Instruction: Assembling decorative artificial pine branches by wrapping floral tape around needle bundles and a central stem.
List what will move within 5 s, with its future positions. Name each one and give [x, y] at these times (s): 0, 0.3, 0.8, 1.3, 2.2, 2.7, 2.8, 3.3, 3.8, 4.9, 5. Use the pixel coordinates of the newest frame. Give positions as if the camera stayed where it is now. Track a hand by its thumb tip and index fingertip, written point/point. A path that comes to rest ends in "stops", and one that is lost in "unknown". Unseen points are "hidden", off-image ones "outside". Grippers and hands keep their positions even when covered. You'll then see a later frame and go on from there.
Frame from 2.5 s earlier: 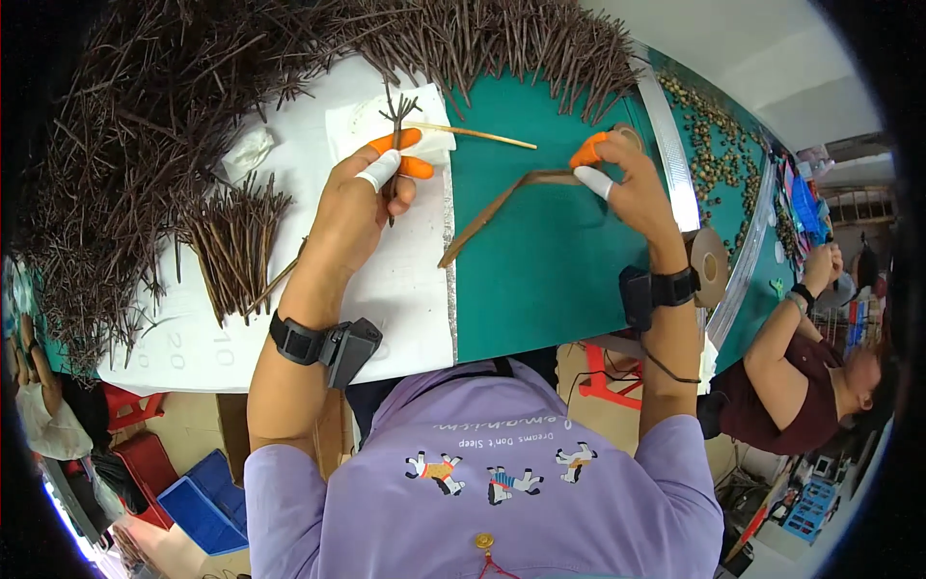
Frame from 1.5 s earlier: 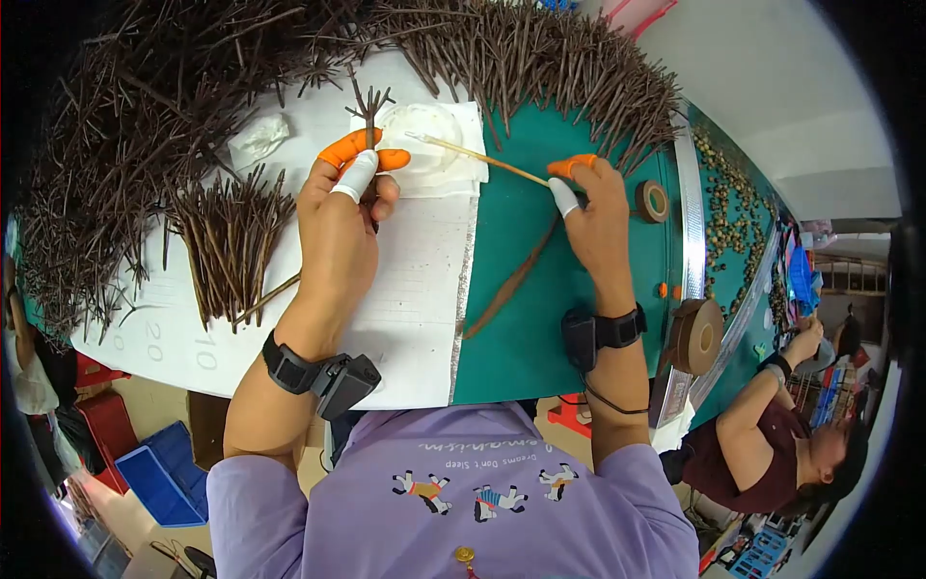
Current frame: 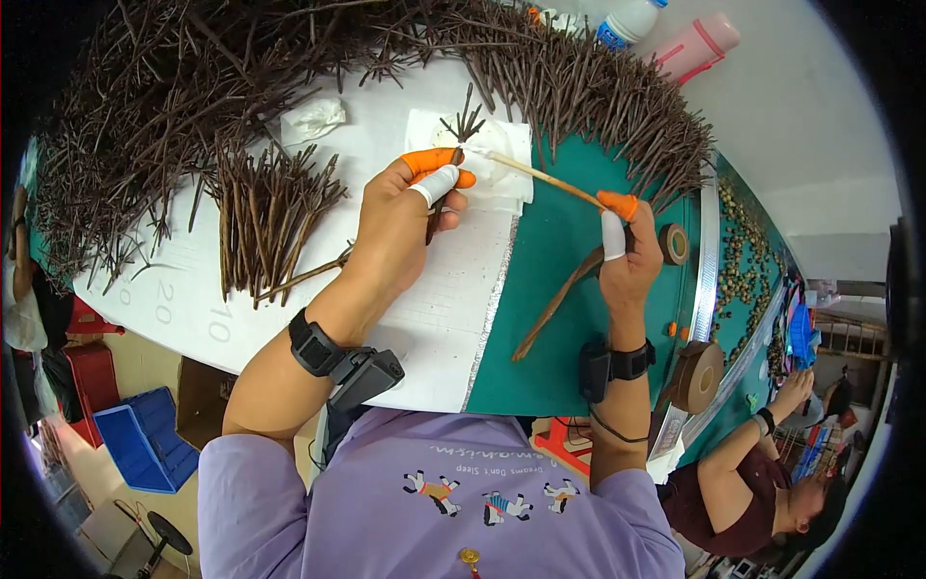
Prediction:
brown artificial pine branch: [454, 159] [446, 155] [451, 163] [476, 178] [472, 159] [474, 158] [472, 161] [323, 247] [141, 297] [508, 280] [475, 261]
brown floral tape strip with its small roll: [561, 294] [561, 294] [575, 255] [577, 259] [756, 459] [729, 479] [707, 473] [614, 375] [539, 288] [574, 324] [565, 325]
left hand: [448, 172]/[456, 159] [438, 164]/[450, 151] [441, 173]/[453, 158] [465, 182]/[479, 172] [459, 165]/[474, 154] [465, 165]/[479, 155] [461, 167]/[475, 157] [282, 248]/[311, 198] [118, 302]/[120, 268] [497, 293]/[516, 272] [458, 284]/[483, 258]
right hand: [610, 217]/[609, 199] [603, 215]/[598, 197] [575, 314]/[555, 305] [545, 314]/[535, 307] [766, 559]/[785, 545] outside/[753, 573] [737, 569]/[754, 545] [485, 310]/[487, 270] [287, 407]/[253, 390] [603, 334]/[606, 327] [600, 335]/[603, 326]

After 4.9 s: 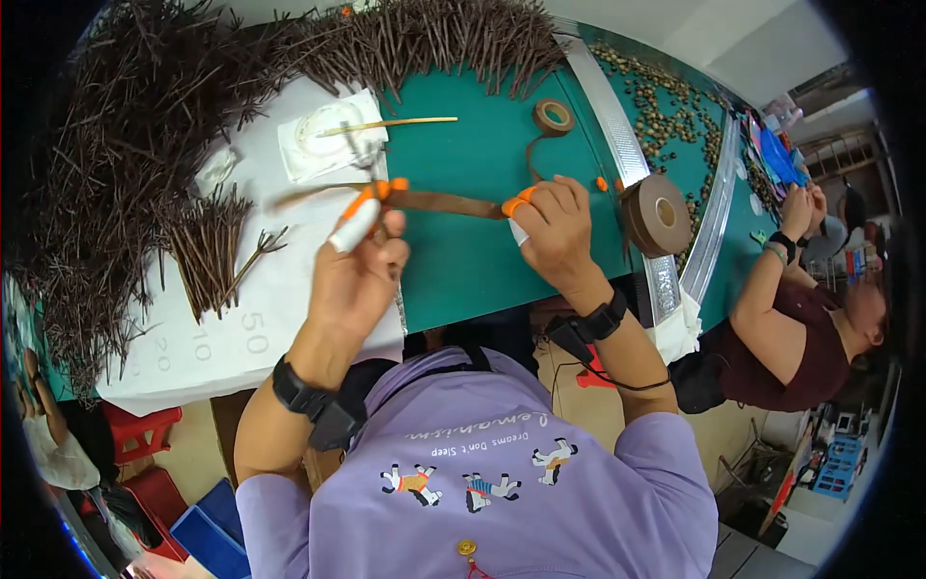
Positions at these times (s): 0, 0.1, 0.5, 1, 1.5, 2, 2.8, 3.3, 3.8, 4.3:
brown artificial pine branch: [375, 195] [336, 191] [252, 257] [271, 229] [353, 135] [380, 143] [386, 152] [393, 157] [405, 164] [407, 163]
brown floral tape strip with its small roll: [456, 204] [443, 207] [391, 186] [336, 221] [440, 164] [399, 155] [450, 203] [453, 212] [445, 204] [450, 213]
left hand: [368, 208]/[382, 187] [329, 213]/[345, 188] [230, 279]/[241, 245] [268, 254]/[268, 226] [349, 152]/[358, 134] [375, 165]/[381, 147] [379, 166]/[381, 154] [382, 164]/[384, 164] [384, 162]/[399, 173] [390, 165]/[406, 172]
right hand: [521, 215]/[515, 206] [518, 217]/[511, 205] [552, 156]/[559, 134] [384, 225]/[392, 214] [504, 190]/[511, 189] [423, 144]/[422, 122] [419, 157]/[421, 159] [414, 169]/[416, 167] [413, 168]/[413, 147] [411, 169]/[407, 153]

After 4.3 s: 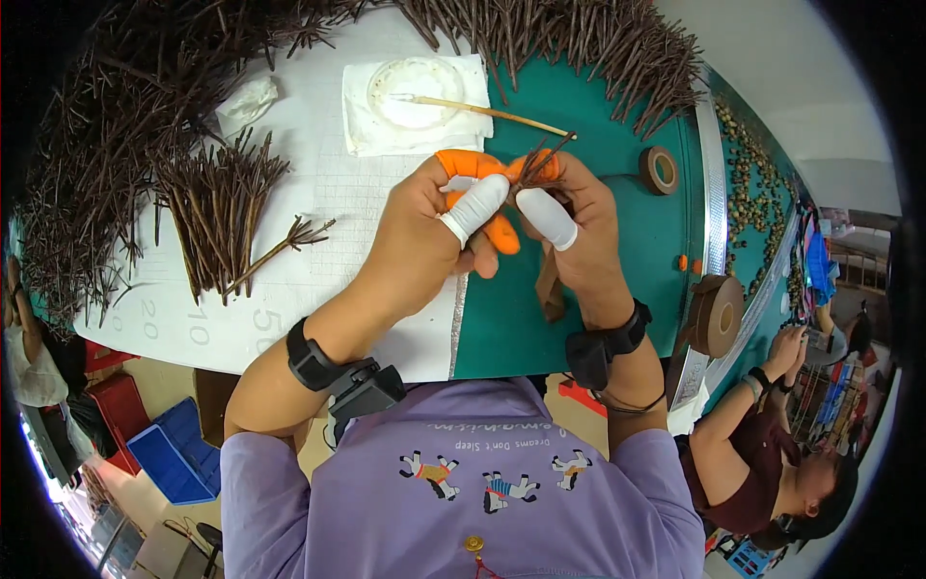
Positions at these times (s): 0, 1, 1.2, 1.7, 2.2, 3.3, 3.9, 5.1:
brown artificial pine branch: [514, 188] [489, 160] [495, 160] [491, 159] [476, 149] [500, 172] [521, 200] [524, 200]
brown floral tape strip with its small roll: [548, 275] [532, 183] [553, 199] [509, 169] [495, 172] [569, 283] [560, 285] [551, 283]
left hand: [493, 184]/[506, 196] [475, 174]/[482, 159] [484, 181]/[491, 165] [482, 177]/[485, 165] [469, 167]/[467, 151] [487, 182]/[488, 165] [504, 194]/[518, 169] [519, 222]/[520, 233]
right hand: [519, 201]/[516, 174] [556, 205]/[550, 189] [563, 187]/[571, 148] [522, 190]/[526, 178] [504, 201]/[510, 190] [526, 185]/[524, 174] [538, 196]/[517, 171] [520, 209]/[524, 181]

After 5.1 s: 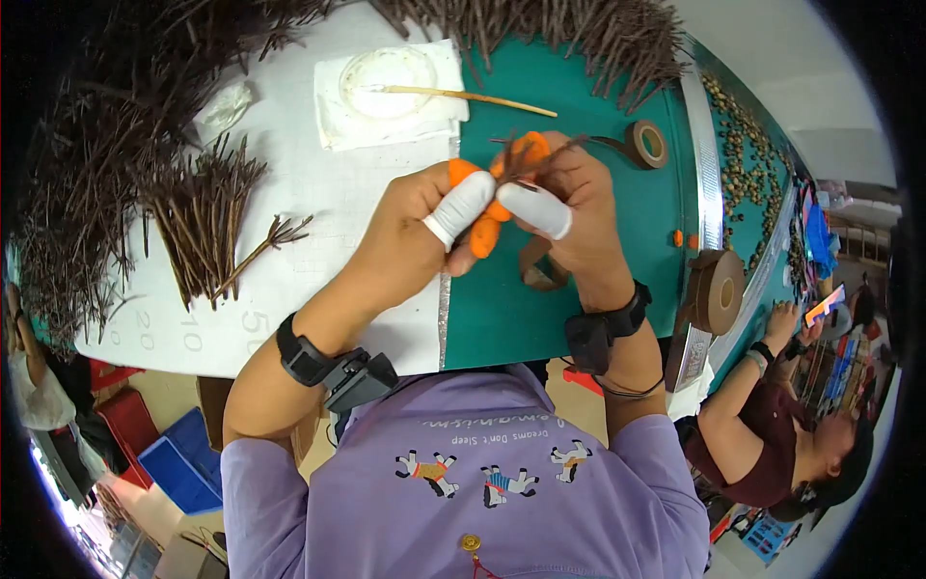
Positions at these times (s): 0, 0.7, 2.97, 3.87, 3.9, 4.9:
brown artificial pine branch: [502, 179] [432, 167] [500, 162] [473, 156] [472, 153] [461, 136]
brown floral tape strip with its small roll: [537, 263] [654, 171] [575, 298] [558, 287] [557, 286] [529, 281]
left hand: [497, 202]/[501, 214] [415, 162]/[425, 163] [474, 166]/[479, 156] [475, 175]/[462, 161] [475, 173]/[459, 160] [459, 157]/[443, 143]
right hand: [499, 190]/[502, 161] [449, 196]/[458, 177] [499, 184]/[497, 156] [486, 181]/[482, 166] [486, 181]/[481, 165] [481, 169]/[469, 158]

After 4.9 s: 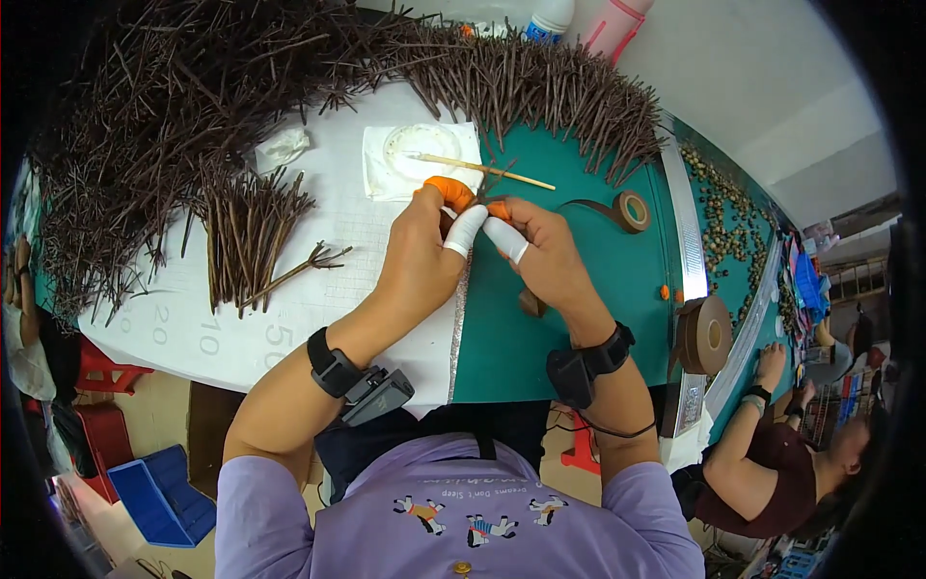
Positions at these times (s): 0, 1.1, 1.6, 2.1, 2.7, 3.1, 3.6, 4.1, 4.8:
brown artificial pine branch: [477, 200] [446, 181] [478, 194] [331, 170] [448, 172] [445, 165] [429, 164] [433, 166] [437, 178]
wooden glue applicator stick: [482, 169] [482, 169] [482, 169] [482, 169] [481, 168] [482, 152] [511, 130] [514, 168] [521, 175]
brown floral tape strip with its small roll: [531, 300] [518, 277] [521, 222] [460, 259] [531, 282] stops
left hand: [475, 216]/[463, 205] [450, 178]/[460, 174] [476, 210]/[485, 201] [337, 160]/[346, 152] [441, 174]/[454, 175] [436, 173]/[446, 158] [411, 162]/[436, 151] [421, 169]/[435, 154] [425, 184]/[437, 163]
right hand: [492, 228]/[483, 219] [520, 202]/[494, 191] [532, 184]/[506, 170] [486, 261]/[478, 240] [510, 178]/[505, 158] [511, 167]/[500, 149] [544, 163]/[540, 144] [554, 189]/[555, 170] [558, 191]/[560, 172]

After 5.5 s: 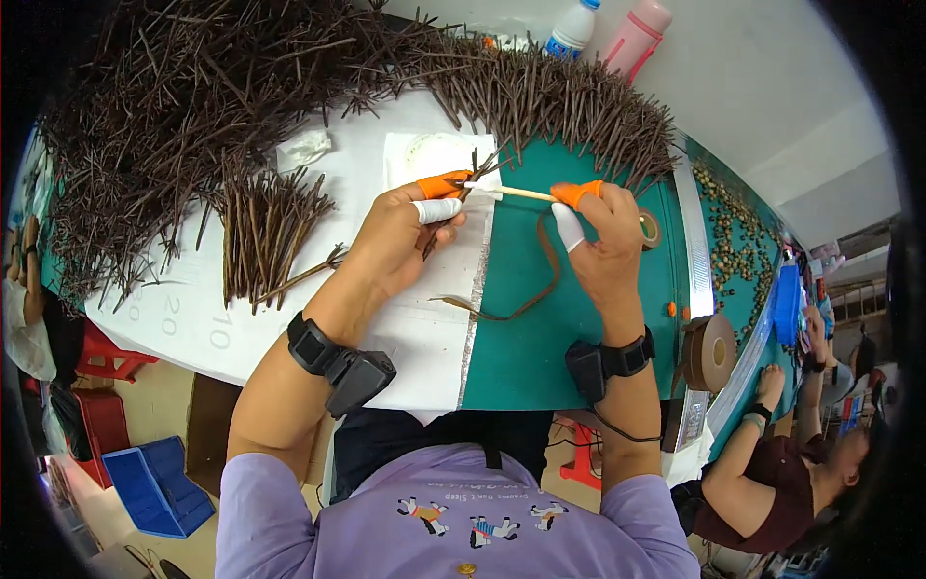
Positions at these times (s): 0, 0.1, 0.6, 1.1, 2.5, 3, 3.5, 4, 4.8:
brown artificial pine branch: [462, 194] [462, 195] [464, 198] [468, 200] [517, 253] [522, 242] [523, 241] [524, 240] [533, 226]
wooden glue applicator stick: [525, 194] [519, 195] [517, 195] [525, 190] [510, 178] stops
left hand: [453, 202]/[464, 184] [454, 201]/[464, 185] [457, 206]/[469, 191] [460, 212]/[472, 196] [499, 260]/[512, 260] [500, 258]/[506, 236] [510, 258]/[509, 253] [496, 263]/[510, 233] [507, 253]/[521, 226]
right hand: [567, 213]/[565, 193] [563, 214]/[561, 194] [559, 214]/[559, 193] [559, 213]/[559, 193] [544, 251]/[540, 216] [555, 229]/[545, 214] [565, 209]/[557, 189] [555, 222]/[547, 215] [567, 215]/[561, 201]

